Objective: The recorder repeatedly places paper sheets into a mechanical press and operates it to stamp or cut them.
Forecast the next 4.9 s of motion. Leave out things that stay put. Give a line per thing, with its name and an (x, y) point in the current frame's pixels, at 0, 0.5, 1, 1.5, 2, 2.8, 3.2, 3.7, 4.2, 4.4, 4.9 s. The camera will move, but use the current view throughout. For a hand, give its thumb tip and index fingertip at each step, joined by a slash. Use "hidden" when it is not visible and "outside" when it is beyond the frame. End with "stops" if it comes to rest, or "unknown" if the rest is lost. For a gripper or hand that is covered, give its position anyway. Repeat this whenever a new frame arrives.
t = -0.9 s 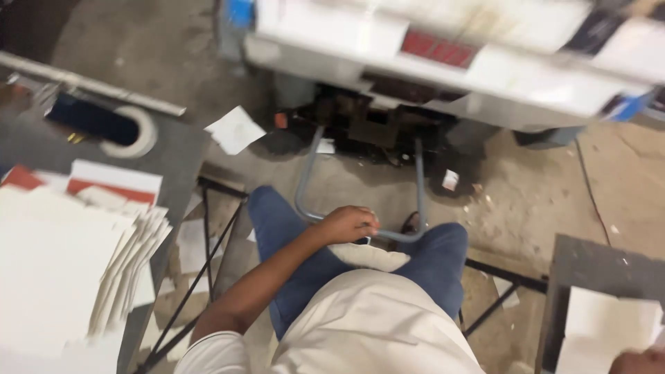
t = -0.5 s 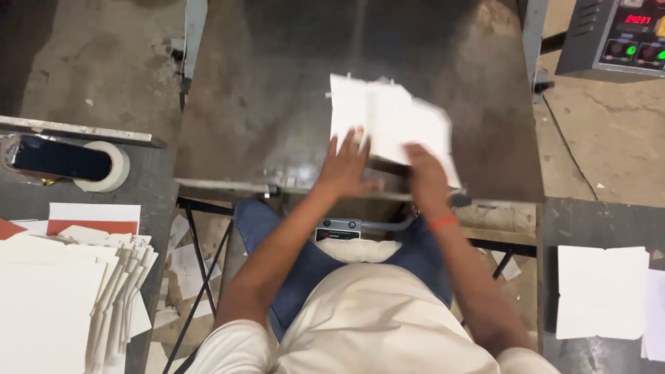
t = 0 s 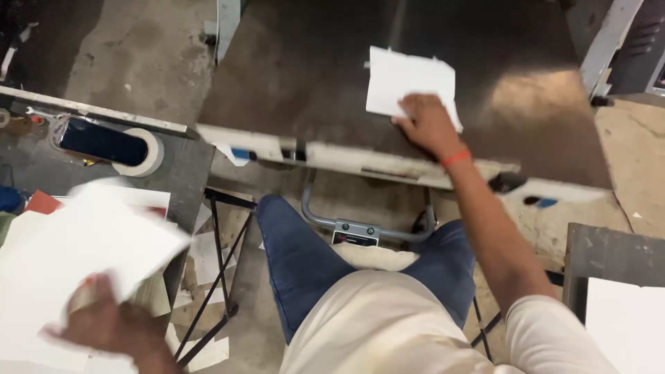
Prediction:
white paper sheet: (112, 241) (123, 253) (133, 264) (143, 276) (143, 276) hidden hidden hidden hidden hidden hidden
white paper sheet: (412, 87) hidden hidden hidden (386, 105) (73, 296) (99, 288) stops
white paper sheet: (629, 327) (629, 327) outside (664, 291) (458, 127) hidden hidden hidden hidden (415, 68) (264, 203)
white paper sheet: hidden hidden hidden hidden (627, 296) (627, 296) (647, 286) (662, 315) (589, 185) (546, 108) (394, 110)
right hand: (397, 116)/(401, 101) (429, 171)/(431, 168) (596, 276)/(613, 282) (619, 301)/(623, 292) (461, 173)/(448, 149) (430, 77)/(440, 65) (587, 254)/(611, 266) (610, 313)/(612, 316) unknown

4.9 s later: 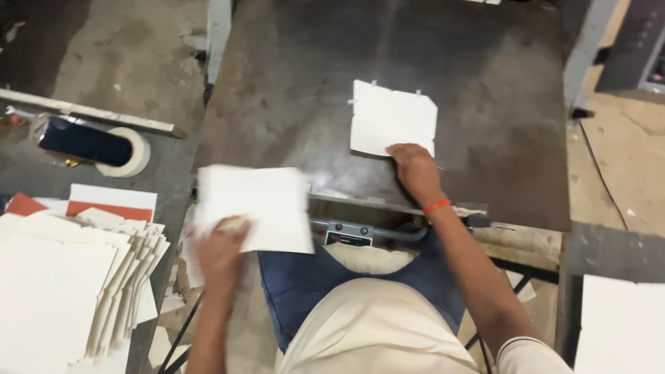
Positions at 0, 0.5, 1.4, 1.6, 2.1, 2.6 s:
white paper sheet: (256, 208) (53, 289) (60, 291) stops
white paper sheet: (394, 122) hidden hidden hidden (399, 106) (203, 201)
white paper sheet: (623, 324) (623, 324) (664, 300) (651, 314) (534, 156) (390, 112)
left hand: (234, 244)/(245, 227) (134, 284)/(109, 282) (342, 220)/(340, 214) (349, 224)/(351, 219) (408, 165)/(407, 144) (185, 244)/(190, 232)
right hand: (400, 157)/(390, 150) (421, 100)/(417, 99) (603, 289)/(611, 296) (602, 319)/(607, 325) (524, 210)/(523, 187) (400, 144)/(391, 139)

